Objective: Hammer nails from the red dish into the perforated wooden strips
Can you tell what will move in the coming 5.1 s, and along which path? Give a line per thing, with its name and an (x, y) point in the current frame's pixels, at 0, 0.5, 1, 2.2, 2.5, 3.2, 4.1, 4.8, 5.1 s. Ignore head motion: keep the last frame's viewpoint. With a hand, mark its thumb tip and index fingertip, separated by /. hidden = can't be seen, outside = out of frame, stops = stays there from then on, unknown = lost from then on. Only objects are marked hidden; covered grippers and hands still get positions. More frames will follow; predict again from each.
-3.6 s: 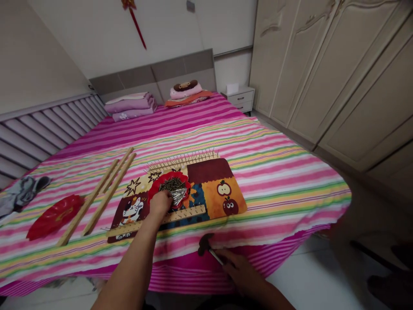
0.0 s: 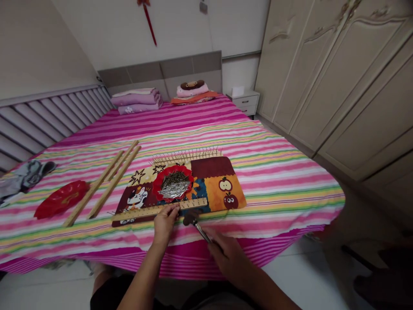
claw hammer: (201, 231) (186, 214) (210, 246) (209, 243) (210, 244) (210, 245) (210, 245) (197, 227) (180, 210)
metal nail: hidden hidden hidden (162, 189) (158, 199) (166, 206) (170, 205) (173, 207) (174, 206)
left hand: (179, 206)/(180, 207) (178, 208)/(180, 210) (167, 204)/(167, 203) (166, 190)/(162, 189) (161, 202)/(155, 199) (166, 207)/(163, 205) (170, 206)/(169, 205) (172, 208)/(174, 208) (173, 209)/(176, 208)
right hand: (210, 243)/(199, 227) (193, 223)/(181, 207) (218, 256)/(207, 243) (221, 255)/(208, 242) (221, 257)/(208, 243) (221, 256)/(208, 242) (221, 256)/(208, 243) (205, 240)/(194, 224) (186, 220)/(175, 204)

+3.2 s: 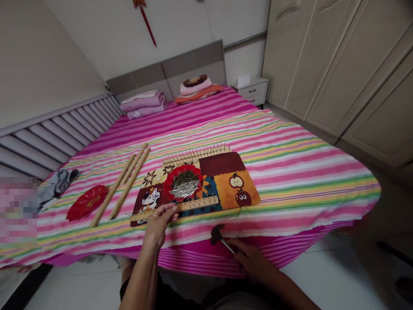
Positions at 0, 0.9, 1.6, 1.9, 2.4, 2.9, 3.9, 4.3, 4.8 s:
claw hammer: (225, 243) (224, 243) (209, 227) (191, 210) (217, 236) (232, 252) stops
perforated wooden strip, partly nailed: (176, 208) (176, 208) (176, 208) (176, 208) (176, 208) (174, 207) (200, 203) (208, 201) (208, 201)
left hand: (177, 207)/(174, 205) (181, 205)/(180, 204) (184, 208)/(185, 207) (185, 208)/(187, 207) (178, 213)/(180, 211) (138, 218)/(134, 216) (156, 214)/(155, 208) (182, 188)/(184, 187) (188, 188)/(189, 190)
right hand: (236, 254)/(222, 240) (236, 254)/(222, 241) (218, 239)/(206, 224) (198, 219)/(185, 204) (224, 250)/(217, 233) (238, 265)/(229, 251) (241, 267)/(228, 253) stops

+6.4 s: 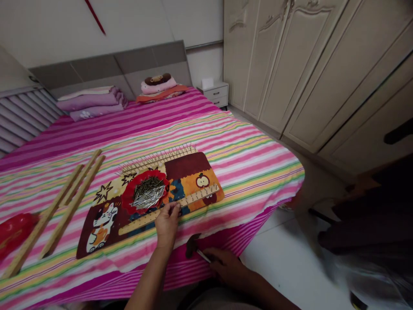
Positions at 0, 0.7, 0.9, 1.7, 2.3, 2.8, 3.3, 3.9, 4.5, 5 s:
claw hammer: (201, 254) (192, 207) (189, 211) (201, 245) (202, 246) (201, 246) (201, 247) (201, 247) (185, 210) (192, 222)
metal nail: hidden hidden hidden hidden hidden (160, 211) (169, 207) (176, 206) stops
left hand: (179, 204)/(179, 205) (181, 206)/(183, 205) (180, 207)/(183, 207) (147, 197)/(149, 196) (142, 198)/(144, 200) (156, 218)/(156, 220) (167, 212)/(168, 216) (175, 207)/(176, 207) (176, 208)/(178, 209) (175, 210)/(178, 210)
right hand: (214, 266)/(198, 256) (202, 219)/(190, 202) (197, 221)/(184, 205) (213, 257)/(199, 246) (212, 256)/(199, 245) (212, 256)/(199, 245) (211, 256)/(198, 245) (212, 256)/(198, 245) (195, 220)/(181, 206) (201, 233)/(190, 218)

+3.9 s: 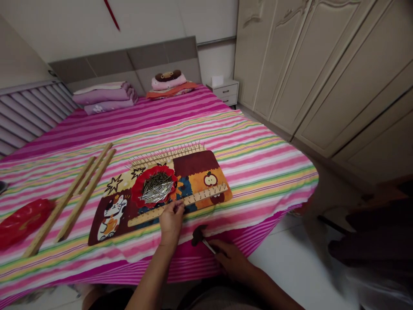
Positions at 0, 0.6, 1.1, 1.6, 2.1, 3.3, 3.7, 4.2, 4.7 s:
claw hammer: (207, 245) (195, 207) (201, 219) (208, 239) stops
metal nail: hidden hidden hidden hidden hidden (190, 237) (188, 239) (171, 213) (177, 204)
left hand: (182, 204)/(183, 204) (183, 204)/(185, 205) (183, 207)/(186, 207) (156, 195)/(159, 193) (157, 194)/(158, 197) (189, 239)/(190, 241) (187, 244)/(188, 238) (172, 213)/(169, 212) (177, 205)/(175, 204)
right hand: (218, 255)/(204, 243) (204, 218)/(191, 202) (210, 231)/(199, 216) (218, 250)/(206, 236) (218, 248)/(206, 236) (219, 251)/(209, 238) stops

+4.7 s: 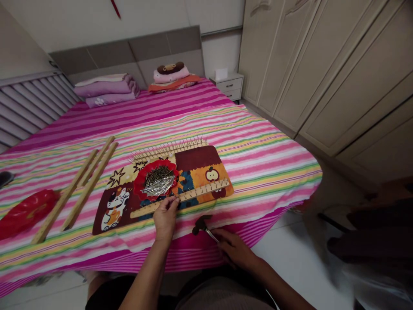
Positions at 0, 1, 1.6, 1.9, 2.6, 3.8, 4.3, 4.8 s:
claw hammer: (210, 233) (187, 210) (207, 236) (207, 235) hidden (206, 237) (206, 237) (182, 203)
metal nail: hidden hidden hidden hidden (149, 181) (172, 200) stops
left hand: (178, 198)/(177, 198) (178, 202)/(181, 202) (157, 197)/(160, 195) (159, 190)/(164, 189) (152, 183)/(150, 183) (171, 201)/(172, 201) (172, 202)/(174, 203) (173, 203)/(177, 203)
right hand: (219, 244)/(208, 231) (195, 220)/(182, 205) (216, 246)/(205, 237) (215, 245)/(205, 236) unknown

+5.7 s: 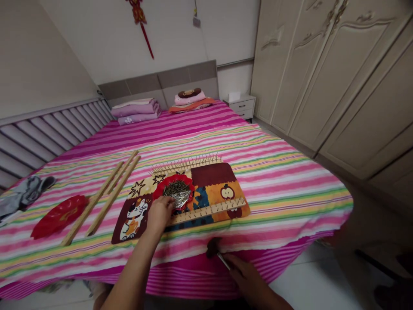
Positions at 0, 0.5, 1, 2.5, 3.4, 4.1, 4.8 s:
claw hammer: (221, 257) (221, 258) (221, 257) (220, 264) (203, 229) (213, 250) (220, 255)
metal nail: hidden hidden (166, 198) (182, 215) (185, 217) (184, 216) hidden
left hand: (172, 203)/(175, 202) (176, 200)/(176, 203) (166, 201)/(166, 203) (182, 216)/(181, 218) (185, 219)/(187, 221) (184, 220)/(186, 219) (176, 205)/(177, 206)
right hand: (231, 270)/(218, 256) (232, 270)/(219, 256) (232, 270)/(218, 256) (232, 277)/(217, 261) (212, 242)/(200, 225) (222, 261)/(209, 245) (230, 267)/(217, 253)

